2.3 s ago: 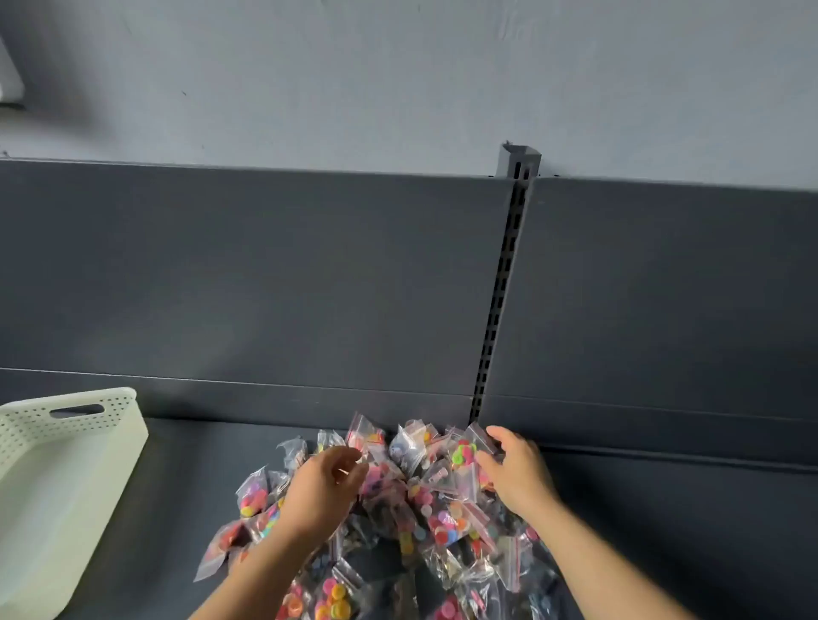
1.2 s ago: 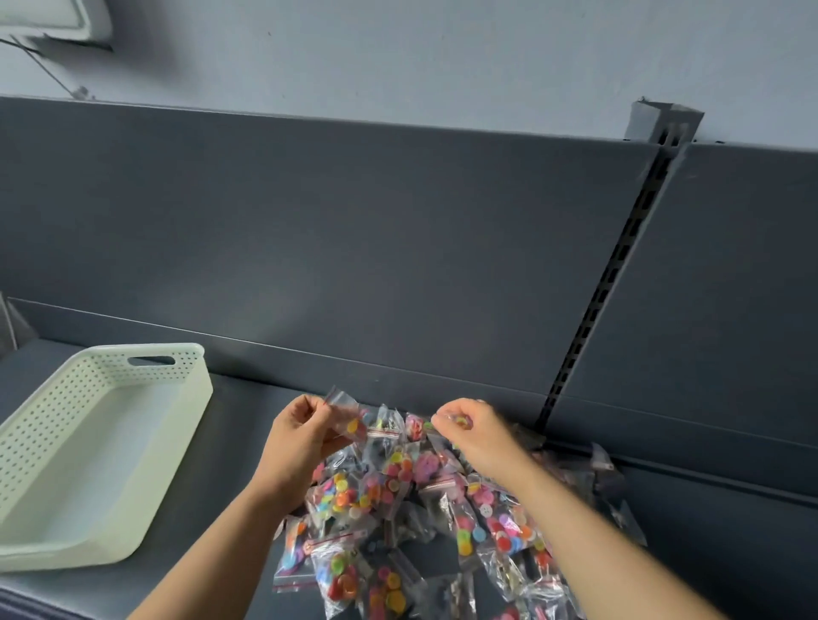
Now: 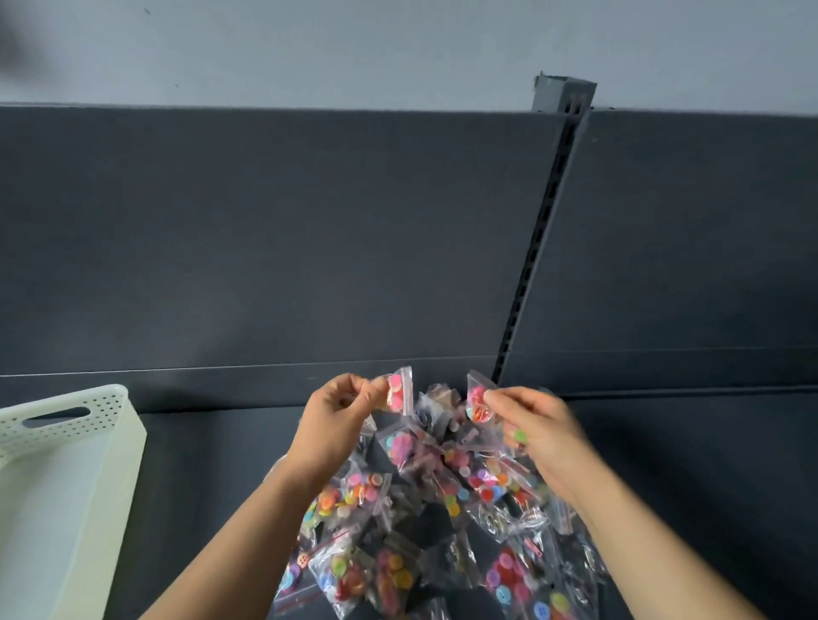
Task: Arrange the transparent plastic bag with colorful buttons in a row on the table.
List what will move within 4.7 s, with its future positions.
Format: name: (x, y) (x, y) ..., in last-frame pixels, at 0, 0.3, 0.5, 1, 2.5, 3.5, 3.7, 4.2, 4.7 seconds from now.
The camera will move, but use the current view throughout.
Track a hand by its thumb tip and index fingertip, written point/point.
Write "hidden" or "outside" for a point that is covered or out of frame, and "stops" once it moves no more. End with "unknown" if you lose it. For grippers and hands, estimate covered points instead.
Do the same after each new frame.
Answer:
clear bag of red and orange buttons: (481, 400) (594, 430) (685, 443) (798, 444) (675, 411) stops
clear bag of pink and green buttons: (518, 436) (641, 469) (741, 484) outside hidden (758, 418) (771, 431) (761, 418) (729, 409)
clear bag of orange, pink and white buttons: (399, 391) (510, 430) hidden hidden hidden hidden hidden hidden hidden
left hand: (387, 383)/(378, 408) (500, 432)/(512, 423) (677, 468)/(656, 464) (799, 442)/(801, 457) (701, 415)/(669, 419) (750, 418)/(752, 432) (745, 414)/(746, 431) (752, 421)/(759, 436) (682, 421)/(668, 413)
right hand: (479, 402)/(478, 405) (594, 438)/(595, 410) (682, 443)/(687, 441) (789, 428)/(789, 429) (676, 408)/(680, 403) (764, 415)/(757, 406) (778, 425)/(760, 415) (772, 416)/(762, 417) (712, 403)/(701, 392)

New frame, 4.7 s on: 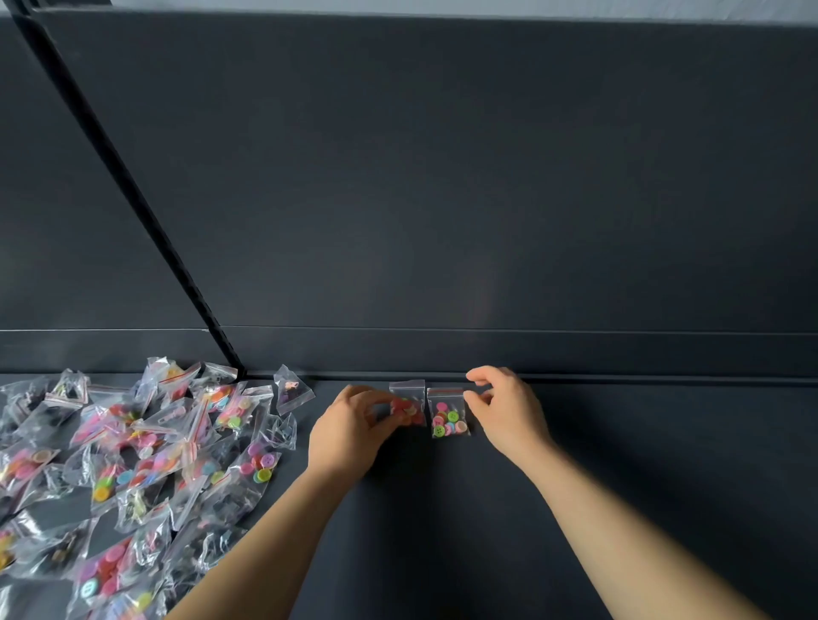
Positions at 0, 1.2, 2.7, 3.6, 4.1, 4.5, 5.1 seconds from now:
clear bag of orange, pink and white buttons: hidden (434, 409) (493, 406) (495, 407) (500, 406) (507, 409) (530, 402)
clear bag of blue, purple and yellow buttons: hidden hidden hidden hidden hidden (462, 433) (562, 442)
left hand: (408, 412)/(403, 402) (434, 402)/(434, 389) (448, 414)/(447, 401) (468, 431)/(475, 411) (486, 434)/(498, 402) (456, 368)/(476, 373) (557, 446)/(549, 449)
right hand: (468, 392)/(466, 380) (451, 407)/(447, 418) (500, 420)/(493, 403) (510, 424)/(492, 397) (517, 419)/(494, 397) (525, 421)/(515, 410) (565, 437)/(572, 434)

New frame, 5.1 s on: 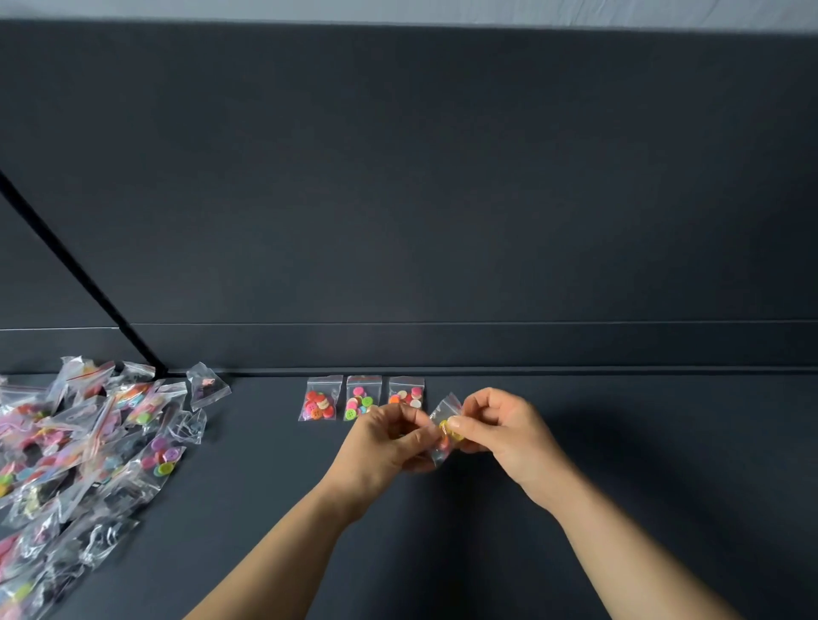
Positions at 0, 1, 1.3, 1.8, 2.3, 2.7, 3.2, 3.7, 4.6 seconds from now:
clear bag of blue, purple and yellow buttons: (446, 427) (458, 399) (456, 399) (448, 390) (444, 391) (452, 385) (451, 399) (447, 399) (444, 400)
left hand: (438, 430)/(434, 434) (443, 419)/(443, 433) (446, 412)/(445, 427) (434, 405)/(435, 416) (436, 404)/(436, 401) (427, 400)/(427, 406) (403, 406)/(404, 400) (403, 409)/(405, 397) (39, 487)/(37, 488)
right hand: (450, 423)/(457, 420) (466, 396)/(461, 396) (463, 396)/(460, 399) (454, 383)/(452, 387) (452, 384)/(446, 390) (462, 382)/(460, 389) (461, 390)/(464, 390) (444, 416)/(441, 398) (263, 393)/(257, 388)

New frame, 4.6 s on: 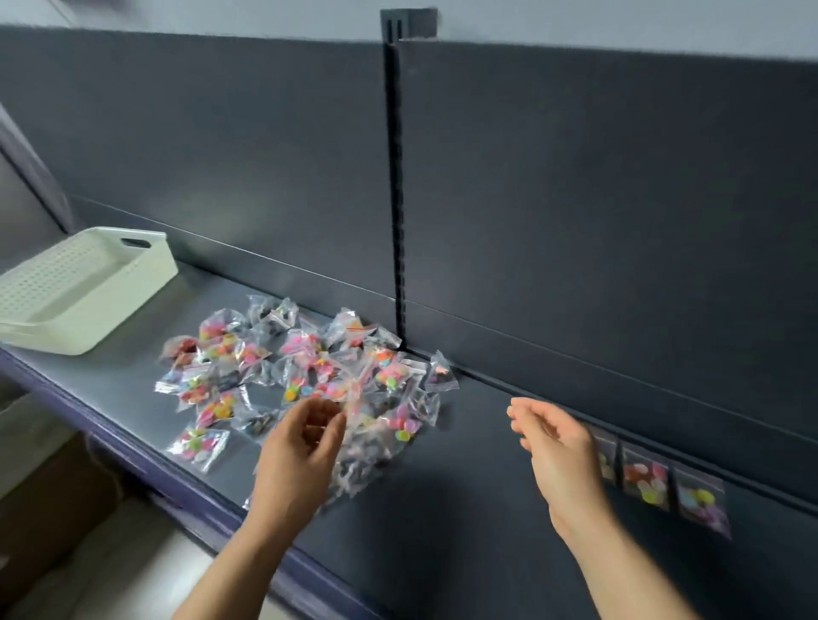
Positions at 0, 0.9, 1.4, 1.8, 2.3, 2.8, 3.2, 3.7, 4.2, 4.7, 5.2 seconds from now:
clear bag of yellow and red buttons: hidden (208, 339) (208, 339) (208, 339) (218, 321) (347, 483) outside outside (785, 540) (761, 528) (762, 519)
clear bag of orange, pink and purple buttons: (251, 354) (220, 338) (210, 323) (209, 327) (244, 397) (314, 538) outside outside outside outside outside
clear bag of dark red and yellow buttons: (180, 349) (180, 349) (180, 349) (170, 344) (163, 311) hidden hidden hidden hidden hidden hidden
clear bag of mostly pink buttons: (217, 326) (217, 326) (196, 304) hidden hidden hidden outside outside (691, 523) (732, 558) (784, 600)
left hand: (345, 415)/(347, 416) (175, 327)/(176, 327) (196, 308)/(183, 312) (179, 349)/(180, 331) (169, 308)/(170, 318) (316, 408)/(282, 417) outside (708, 611)/outside (722, 530)/(729, 508) (709, 520)/(715, 496) outside
right hand: (518, 410)/(511, 402) (247, 345)/(261, 338) (249, 336)/(249, 329) (209, 344)/(222, 338) (223, 325)/(233, 330) (348, 484)/(360, 494) outside outside (815, 544)/(805, 546) (773, 539)/(758, 508) outside

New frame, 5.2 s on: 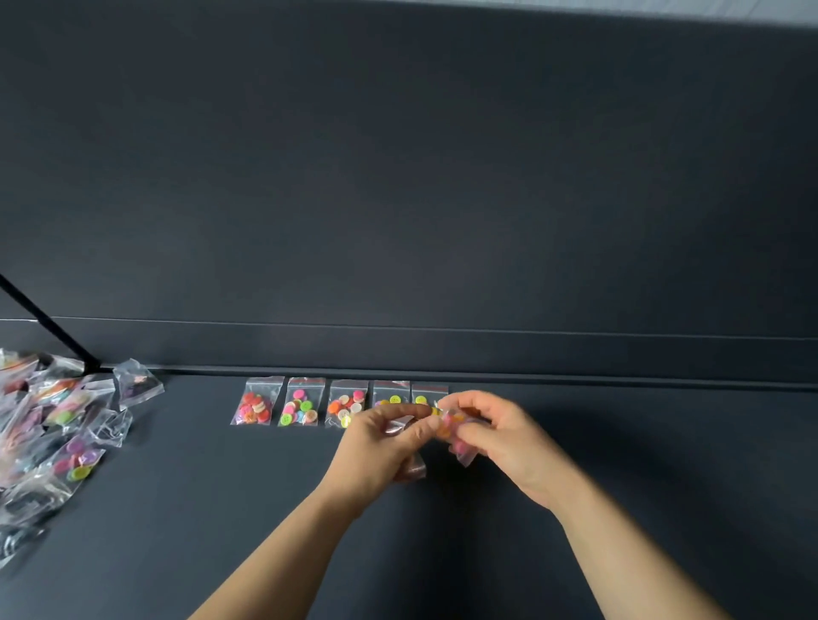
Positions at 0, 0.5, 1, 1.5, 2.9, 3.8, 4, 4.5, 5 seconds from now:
clear bag of orange, pink and purple buttons: (456, 435) (470, 430) (472, 410) (469, 411) (473, 405) stops
clear bag of dark red and yellow buttons: hidden hidden hidden hidden (520, 423) (512, 410) stops
clear bag of mostly pink buttons: (410, 465) (431, 485) (410, 433) (416, 426) (474, 428) (460, 427) (461, 426) (462, 426) (385, 431)
left hand: (439, 425)/(435, 421) (455, 439)/(455, 452) (428, 430)/(428, 402) (425, 417)/(425, 396) (498, 419)/(504, 427) (469, 420)/(470, 404) (470, 421)/(469, 404) (475, 421)/(473, 401) (393, 421)/(400, 421)
right hand: (448, 427)/(437, 410) (488, 422)/(483, 415) (483, 402)/(488, 386) (470, 421)/(461, 399) (523, 422)/(522, 411) (509, 425)/(508, 403) (510, 416)/(506, 396) (508, 424)/(500, 405) (407, 452)/(406, 446)

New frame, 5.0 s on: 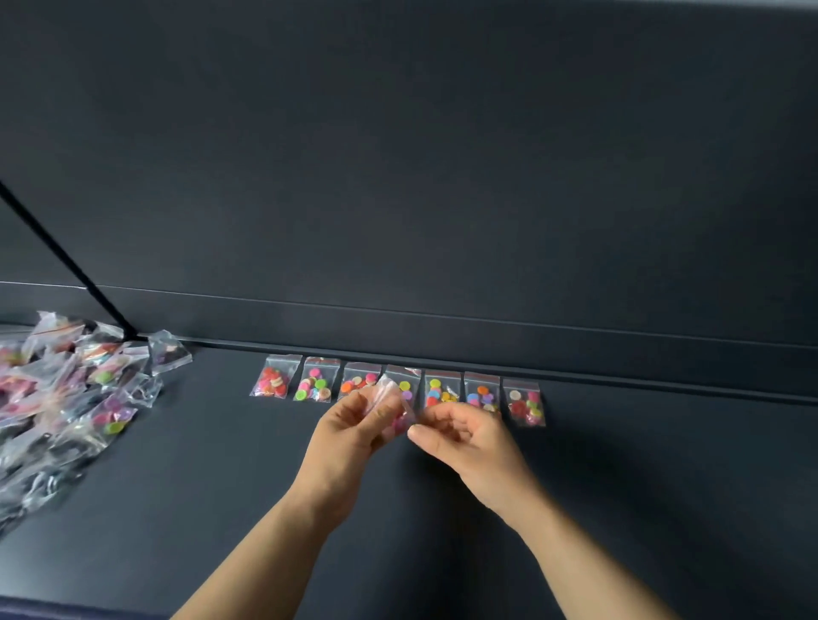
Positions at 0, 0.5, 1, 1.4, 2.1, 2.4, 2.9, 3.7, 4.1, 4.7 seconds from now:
clear bag of mostly pink buttons: (392, 409) (271, 441) (255, 431) stops
left hand: (400, 399)/(408, 401) (264, 431)/(271, 436) (247, 447)/(244, 420) (246, 441)/(253, 403) (112, 456)/(104, 462) outside outside outside outside outside
right hand: (412, 430)/(412, 424) (281, 451)/(284, 451) (262, 432)/(269, 407) (267, 424)/(278, 398) (268, 421)/(267, 407) (147, 422)/(137, 415) outside outside outside outside

